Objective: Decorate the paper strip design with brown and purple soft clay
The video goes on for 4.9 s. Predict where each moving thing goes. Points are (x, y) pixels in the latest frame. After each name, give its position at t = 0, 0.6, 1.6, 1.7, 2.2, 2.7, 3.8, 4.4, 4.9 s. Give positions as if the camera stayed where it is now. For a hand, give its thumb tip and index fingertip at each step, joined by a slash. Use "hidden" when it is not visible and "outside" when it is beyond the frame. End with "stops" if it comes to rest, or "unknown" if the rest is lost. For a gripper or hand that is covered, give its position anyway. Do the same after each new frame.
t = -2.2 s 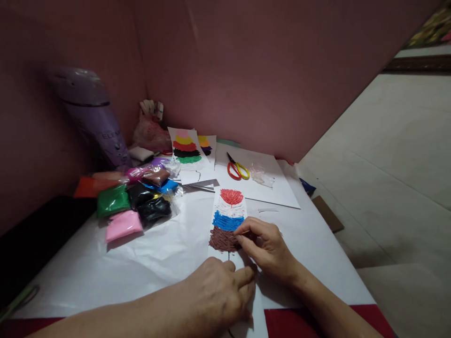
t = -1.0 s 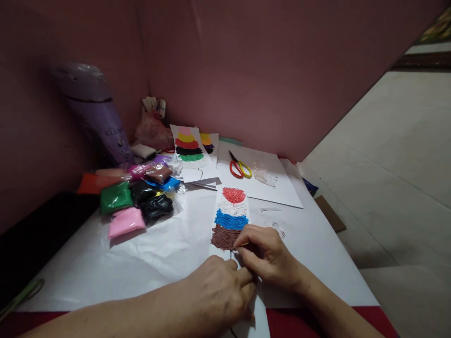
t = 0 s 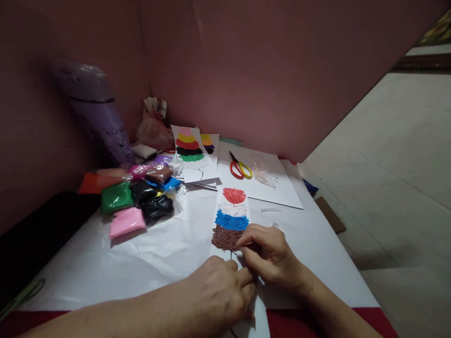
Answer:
paper strip with red, white, blue and brown clay design: (231, 239) (231, 239) (231, 239) (231, 239) (231, 239) (231, 239) (240, 250) (235, 244) (242, 238)
left hand: (256, 313)/(248, 296) (251, 305)/(247, 297) (257, 316)/(250, 292) (258, 320)/(250, 292) (257, 320)/(248, 295) (215, 210)/(207, 199) (231, 207)/(234, 204) (224, 206)/(234, 203) (233, 206)/(248, 208)
right hand: (246, 247)/(240, 253) (246, 249)/(238, 257) (273, 211)/(265, 210) (266, 215)/(258, 213) (267, 217)/(259, 217) (258, 216)/(255, 218) (261, 206)/(258, 214) (259, 210)/(254, 213) (260, 208)/(258, 210)

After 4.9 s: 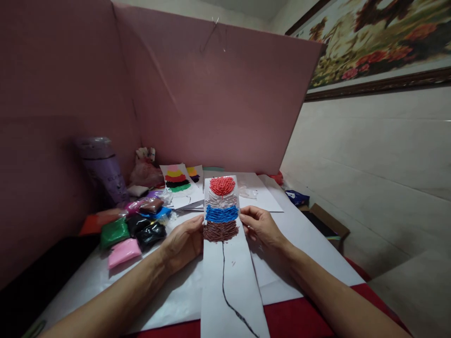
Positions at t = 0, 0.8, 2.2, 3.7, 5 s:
paper strip with red, white, blue and brown clay design: (223, 240) (224, 236) (222, 249) stops
left hand: (212, 215)/(224, 215) (213, 247)/(221, 215) (212, 224)/(214, 212) (209, 220)/(212, 217) (213, 227)/(210, 216)
right hand: (237, 215)/(238, 218) (237, 214)/(239, 214) (235, 227)/(235, 227) (237, 224)/(235, 220) (238, 225)/(235, 224)

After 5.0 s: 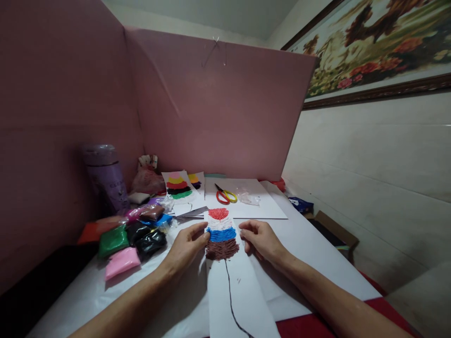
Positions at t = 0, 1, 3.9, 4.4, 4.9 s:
left hand: (216, 234)/(213, 223) (206, 229)/(210, 239) unknown
right hand: (242, 232)/(238, 232) (240, 227)/(247, 235) (240, 227)/(245, 239) stops

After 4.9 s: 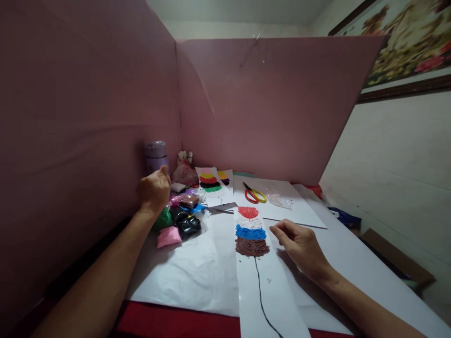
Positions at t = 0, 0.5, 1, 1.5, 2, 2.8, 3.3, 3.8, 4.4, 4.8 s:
clear bag of white clay: (199, 195) (199, 195) (199, 195) (199, 195) (199, 195) (198, 195) (185, 176) (265, 217) (254, 220) (255, 218)
left hand: (166, 169)/(171, 185) (137, 161)/(142, 157) (178, 198)/(186, 193) (187, 194)/(194, 188) (189, 195)/(196, 192) (195, 201)/(203, 201) (182, 180)/(183, 174) (259, 219)/(259, 212) (249, 219)/(249, 215) (249, 220)/(246, 215)
right hand: (272, 227)/(277, 238) (271, 226)/(276, 238) (271, 227)/(275, 239) (270, 227)/(276, 241) (269, 228)/(274, 241) (268, 229)/(274, 243) (267, 230)/(272, 243) (278, 226)/(271, 233) (273, 225)/(270, 230) (266, 217)/(268, 227)

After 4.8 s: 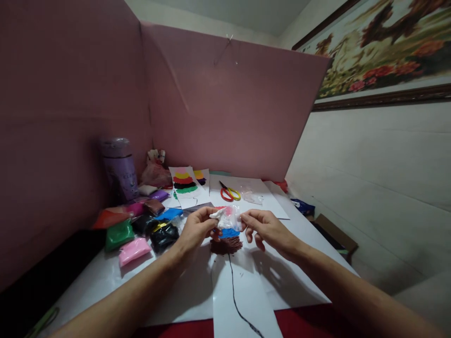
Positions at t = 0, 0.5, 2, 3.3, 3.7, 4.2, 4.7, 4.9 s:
clear bag of white clay: (228, 219) (227, 219) (175, 213) stops
bag of purple clay: (160, 195) (160, 195) (160, 195) (160, 195) (163, 186) (166, 175) (169, 166) (204, 193)
left hand: (223, 222)/(221, 216) (223, 217)/(222, 214) (154, 194)/(157, 191) (152, 177)/(154, 171) (172, 190)/(167, 188) (174, 193)/(169, 188) (177, 176)/(184, 168) (203, 189)/(209, 183)
right hand: (239, 217)/(240, 226) (236, 215)/(237, 223) (239, 222)/(237, 228) (240, 229)/(234, 232) (240, 230)/(235, 233) (239, 232)/(234, 235) (239, 229)/(235, 232) (242, 225)/(238, 227)

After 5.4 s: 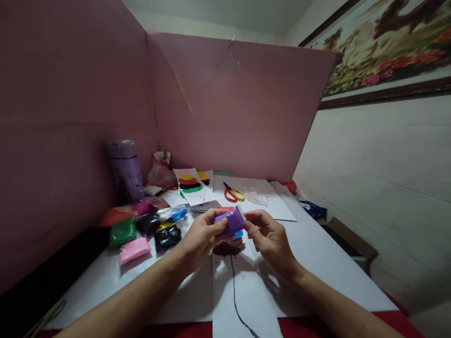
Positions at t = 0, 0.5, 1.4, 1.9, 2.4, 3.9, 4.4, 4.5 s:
right hand: (244, 221)/(243, 218) (242, 222)/(240, 228) (242, 221)/(242, 228) (241, 225)/(240, 231) stops

